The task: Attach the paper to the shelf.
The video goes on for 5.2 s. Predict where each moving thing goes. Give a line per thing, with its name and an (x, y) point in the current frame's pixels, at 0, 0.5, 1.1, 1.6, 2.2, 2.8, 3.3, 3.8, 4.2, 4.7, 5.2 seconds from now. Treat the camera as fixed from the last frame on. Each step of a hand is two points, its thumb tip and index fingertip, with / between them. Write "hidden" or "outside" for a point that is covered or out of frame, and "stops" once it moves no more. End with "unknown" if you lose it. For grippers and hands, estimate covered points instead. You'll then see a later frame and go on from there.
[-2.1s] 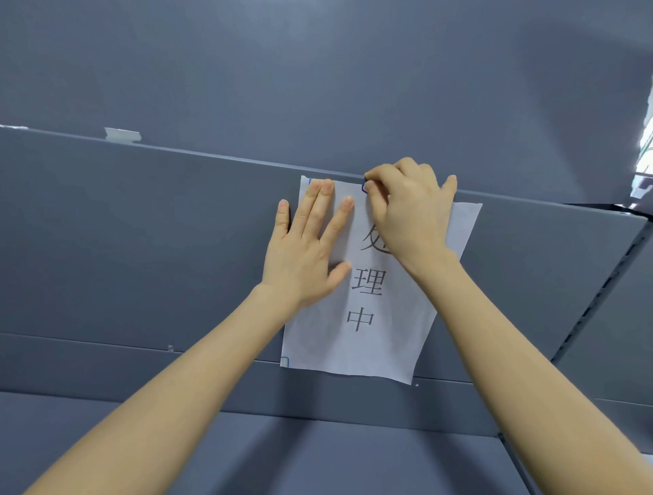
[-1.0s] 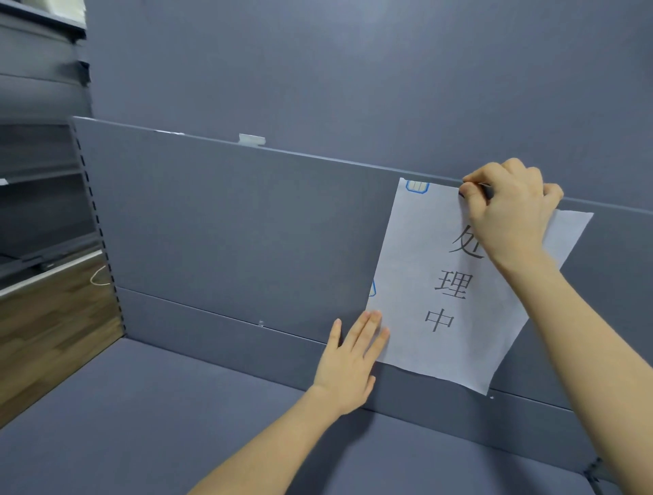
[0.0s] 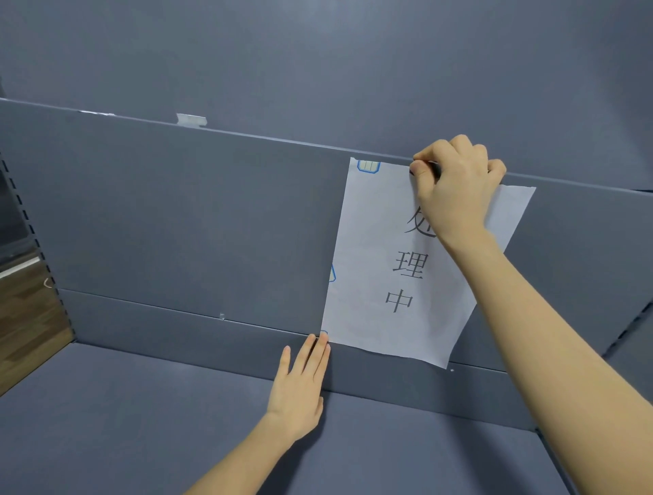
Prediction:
left hand: (322, 386)/(323, 339) (310, 431)/(318, 363) (371, 335)/(375, 290) (413, 402)/(434, 351) (389, 408)/(431, 348) (408, 399)/(442, 349) (360, 425)/(380, 357) (327, 408)/(316, 387) (433, 475)/(416, 449) outside outside
right hand: (426, 156)/(422, 160) (425, 165)/(419, 149) (495, 171)/(492, 188) (493, 168)/(492, 185) (497, 165)/(490, 176) (497, 166)/(488, 172) (501, 171)/(494, 191) (487, 276)/(494, 241) outside/(571, 491) outside outside

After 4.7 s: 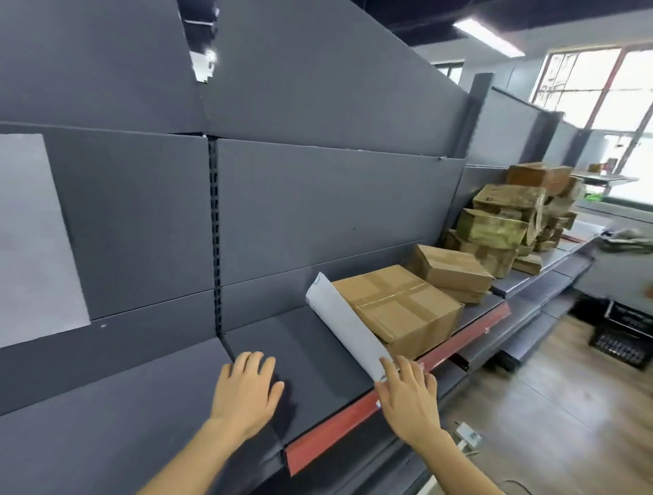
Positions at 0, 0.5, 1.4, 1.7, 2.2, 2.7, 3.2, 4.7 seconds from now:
large taped cardboard box: (400, 308) (400, 308) (397, 317) (397, 318) (402, 314) (401, 313) (406, 313) (484, 254)
white paper sign reading 已完成: (347, 329) (347, 329) (347, 329) (347, 329) (347, 329) (347, 329) (347, 329) (394, 308)
left hand: (274, 384)/(261, 382) (365, 360)/(351, 364) (370, 289)/(359, 280) (363, 291)/(343, 280) (358, 300)/(332, 311) (370, 300)/(337, 293) (381, 302)/(354, 290) (368, 301)/(359, 280)
right hand: (381, 388)/(384, 377) (437, 359)/(437, 345) (440, 291)/(441, 291) (428, 293)/(427, 302) (432, 293)/(425, 307) (431, 292)/(425, 301) (439, 292)/(432, 301) (480, 286)/(484, 289)

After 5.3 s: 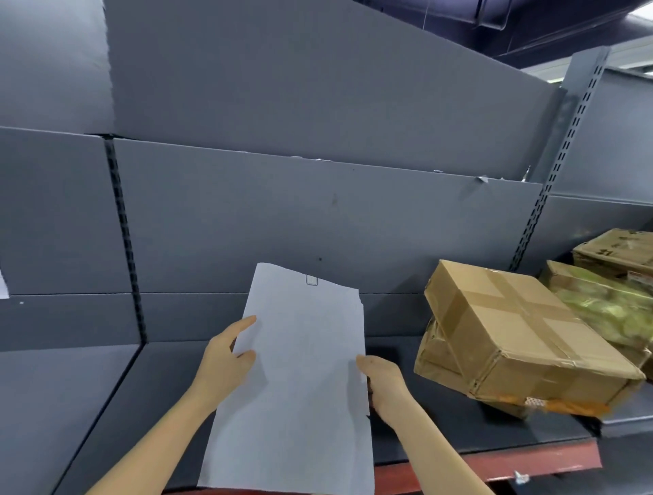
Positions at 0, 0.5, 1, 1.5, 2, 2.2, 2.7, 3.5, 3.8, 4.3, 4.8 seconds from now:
white paper sign reading 已完成: (298, 380) (323, 365) (318, 346) (312, 321) (287, 265) (277, 251) (273, 231) (276, 229) (275, 228) (276, 215) (276, 214)
left hand: (247, 354)/(255, 316) (315, 311)/(310, 298) (274, 307)/(292, 308) (261, 291)/(274, 296) (248, 237)/(224, 197) (255, 238)/(240, 199) (265, 216)/(260, 177) (262, 221)/(254, 175) (262, 220)/(254, 172) stops
right hand: (355, 361)/(354, 375) (339, 335)/(325, 333) (343, 331)/(344, 312) (364, 307)/(366, 312) (337, 254)/(335, 254) (323, 239)/(322, 238) (319, 227)/(318, 225) (317, 225)/(317, 224) (317, 225)/(320, 232) (329, 174)/(329, 178) (332, 169)/(330, 174)

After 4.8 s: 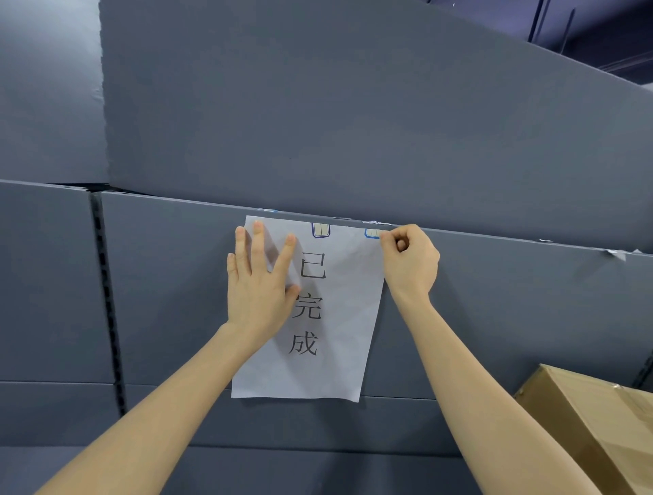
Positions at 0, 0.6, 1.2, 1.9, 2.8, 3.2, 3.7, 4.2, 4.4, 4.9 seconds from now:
left hand: (285, 290)/(284, 235) (290, 291)/(285, 234) (291, 287)/(285, 234) (291, 286)/(285, 235) (293, 285)/(285, 234) (294, 289)/(286, 233) (290, 288)/(285, 239) (308, 416)/(340, 372) (311, 420)/(348, 381) (306, 425)/(359, 374)
right hand: (391, 233)/(391, 245) (380, 234)/(392, 222) (368, 228)/(384, 221) (365, 227)/(389, 227) (368, 229)/(392, 226) (369, 228)/(393, 227) (366, 232)/(391, 228) stops

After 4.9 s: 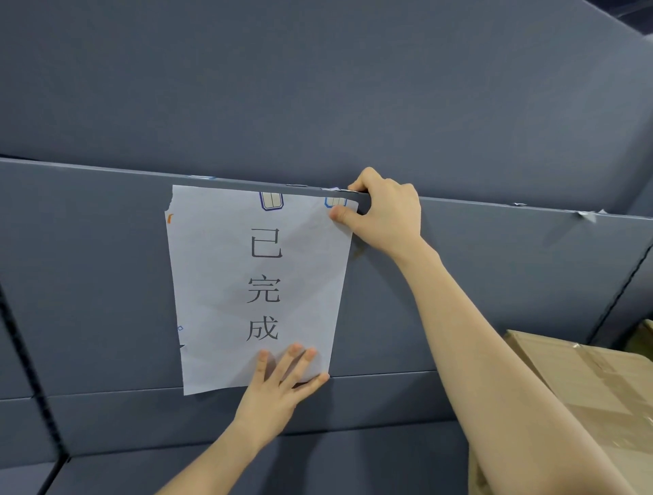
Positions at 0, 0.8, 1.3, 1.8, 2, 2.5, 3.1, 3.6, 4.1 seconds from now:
left hand: (274, 411)/(327, 355) (219, 447)/(213, 366) (226, 460)/(206, 376) (220, 478)/(201, 394) (226, 465)/(216, 383) (219, 471)/(206, 391) (274, 453)/(279, 374) (282, 446)/(315, 374) (297, 430)/(320, 360)

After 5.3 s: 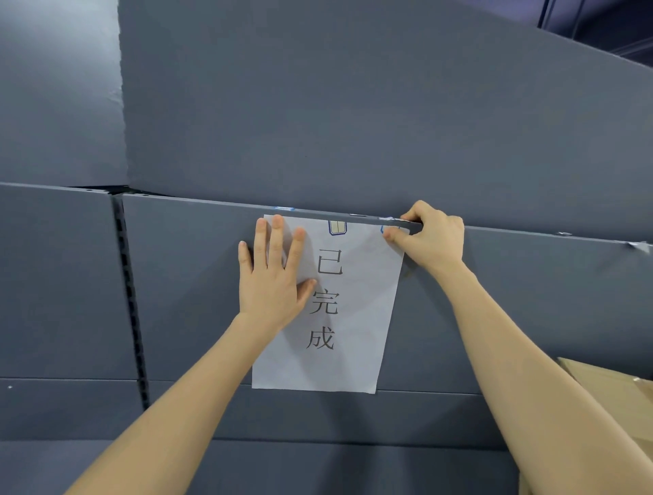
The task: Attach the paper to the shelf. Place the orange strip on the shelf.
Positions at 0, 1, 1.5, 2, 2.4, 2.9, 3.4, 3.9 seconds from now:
white paper sign reading 已完成: (326, 303) (399, 333) hidden hidden hidden hidden hidden hidden
left hand: (308, 283)/(291, 230) outside unknown
right hand: (385, 223)/(406, 224) outside unknown

